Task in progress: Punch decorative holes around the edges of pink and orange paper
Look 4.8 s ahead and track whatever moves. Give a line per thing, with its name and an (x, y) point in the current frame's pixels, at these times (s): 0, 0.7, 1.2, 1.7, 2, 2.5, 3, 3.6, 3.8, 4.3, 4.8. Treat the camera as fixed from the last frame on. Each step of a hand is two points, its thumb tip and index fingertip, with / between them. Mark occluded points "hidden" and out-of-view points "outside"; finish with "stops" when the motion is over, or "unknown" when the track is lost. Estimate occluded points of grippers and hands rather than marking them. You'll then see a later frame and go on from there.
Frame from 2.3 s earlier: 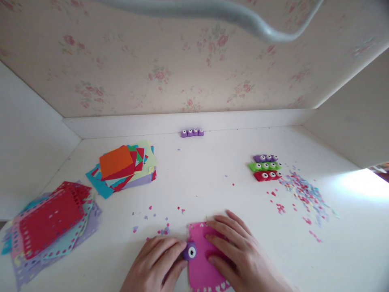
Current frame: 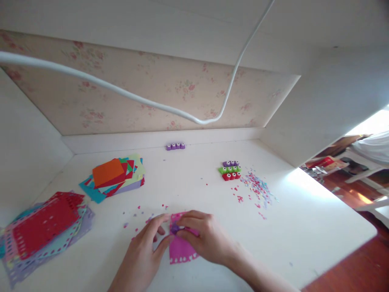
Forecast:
pink paper sheet: (183, 243) (183, 243) (183, 243) (183, 243) (183, 243) (186, 240) (193, 239) (193, 238) (194, 238) (193, 238) (189, 241)
purple craft punch: (174, 229) (219, 165) stops
purple craft punch: (183, 146) (183, 146) (182, 146) (176, 166) (159, 224) (163, 228) (166, 228) (171, 235) (171, 235) (175, 237) (176, 237)
left hand: (168, 233)/(168, 219) (162, 232)/(168, 228) (159, 228)/(167, 225) (150, 221)/(152, 214) (160, 228)/(159, 213) (162, 232)/(166, 222) (165, 235)/(170, 221) (167, 239)/(174, 229) (167, 239)/(173, 229) (171, 243)/(178, 229) (170, 244)/(174, 229)
right hand: (183, 227)/(175, 225) (219, 160)/(218, 160) (180, 151)/(181, 144) (178, 169)/(176, 159) (165, 230)/(152, 212) (189, 227)/(186, 221) (196, 211)/(192, 210) (195, 208)/(192, 209) (195, 208)/(192, 210) (195, 208)/(190, 211) (194, 230)/(185, 219)

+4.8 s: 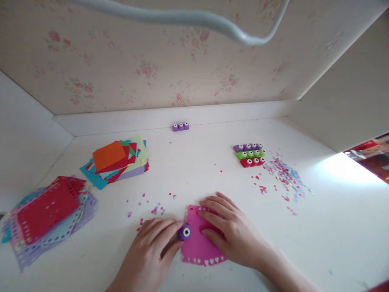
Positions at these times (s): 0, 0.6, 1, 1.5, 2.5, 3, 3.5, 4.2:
purple craft punch: (185, 233) (185, 229) (185, 227) (185, 226) (185, 226) (186, 230) (171, 221) (183, 213)
left hand: (179, 239)/(183, 224) (182, 239)/(183, 222) (182, 233)/(183, 219) (182, 231)/(183, 221) (185, 228)/(184, 224) (183, 225)/(181, 231) (170, 223)/(172, 215) (171, 231)/(171, 211)
right hand: (206, 227)/(196, 214) (205, 227)/(194, 213) (205, 225)/(195, 212) (203, 222)/(193, 210) (203, 222)/(194, 210) (203, 225)/(195, 211) (205, 224)/(196, 211) (190, 214)/(184, 211)

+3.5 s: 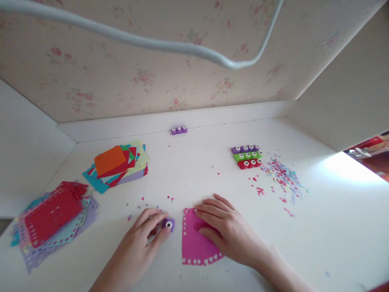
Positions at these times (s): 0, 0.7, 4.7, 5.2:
purple craft punch: (169, 225) (180, 217) (251, 140) (251, 140)
purple craft punch: (174, 131) (174, 131) (172, 132) (169, 142)
left hand: (168, 227)/(170, 218) (169, 235)/(169, 215) (164, 140)/(173, 132) (167, 142)/(171, 140)
right hand: (202, 228)/(193, 215) (186, 218)/(180, 216) unknown

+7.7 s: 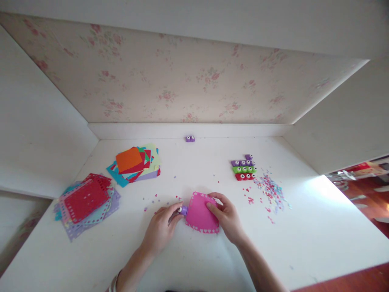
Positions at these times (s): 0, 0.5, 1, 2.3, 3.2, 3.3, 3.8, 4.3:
purple craft punch: (182, 211) (183, 211) (185, 213) (187, 214) (186, 213) (181, 214) (176, 218) (220, 174)
left hand: (181, 215)/(183, 205) (181, 216)/(184, 205) (185, 218)/(188, 208) (184, 220)/(186, 210) (186, 211)/(186, 216) (181, 210)/(182, 215) (174, 221)/(179, 213) (185, 220)/(185, 210)
right hand: (208, 202)/(209, 198) (207, 201)/(208, 195) (206, 202)/(205, 195) (203, 220)/(197, 210) (203, 220)/(197, 211) (203, 220)/(197, 211) (195, 225)/(187, 213) (225, 177)/(223, 175)

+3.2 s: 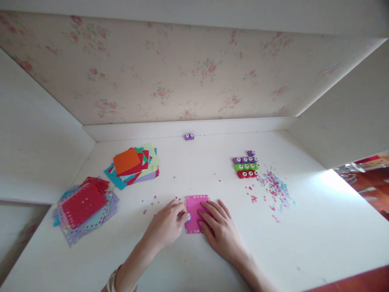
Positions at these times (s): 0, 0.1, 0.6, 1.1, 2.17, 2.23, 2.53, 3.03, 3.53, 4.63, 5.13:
purple craft punch: (186, 217) (180, 218) (176, 222) (220, 174) (244, 155) stops
purple craft punch: (192, 136) (192, 136) (192, 136) (192, 136) (192, 136) (192, 136) (192, 136) (192, 141) (180, 209) (180, 218) (181, 218)
left hand: (185, 214)/(185, 220) (180, 213)/(181, 219) (173, 225)/(178, 217) (184, 224)/(185, 213) (182, 218)/(188, 216) (182, 219)/(187, 216) (181, 219)/(187, 218) (180, 219)/(185, 220) (176, 217)/(175, 206) (180, 222)/(181, 212) (180, 223)/(182, 212)
right hand: (203, 223)/(197, 213) (204, 223)/(197, 213) (194, 230)/(186, 217) (225, 177)/(224, 175) (251, 149)/(251, 153) (251, 148)/(250, 151) (219, 148)/(217, 146) (192, 144)/(190, 139) (187, 208)/(177, 201) (205, 206)/(206, 196) (205, 206)/(206, 191)

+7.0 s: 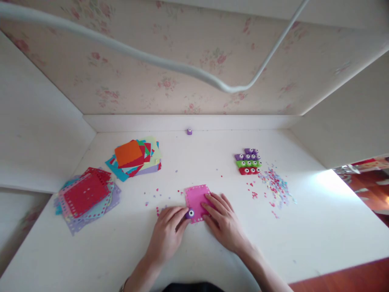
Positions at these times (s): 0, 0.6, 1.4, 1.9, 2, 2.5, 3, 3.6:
purple craft punch: (190, 213) (190, 213) (189, 213) (190, 213) (187, 211) (172, 213) (230, 157) (243, 152)
left hand: (188, 220)/(190, 210) (188, 220)/(190, 212) (190, 213)/(191, 210) (189, 209)/(190, 216) (187, 209)/(188, 214) (164, 216)/(169, 206) (161, 218)/(162, 213) (150, 220)/(157, 216)
right hand: (207, 216)/(201, 204) (207, 217)/(202, 206) (207, 218)/(201, 207) (207, 217)/(202, 207) (207, 217)/(202, 207) (181, 226)/(172, 215) (232, 159)/(230, 157) (243, 149)/(242, 148)

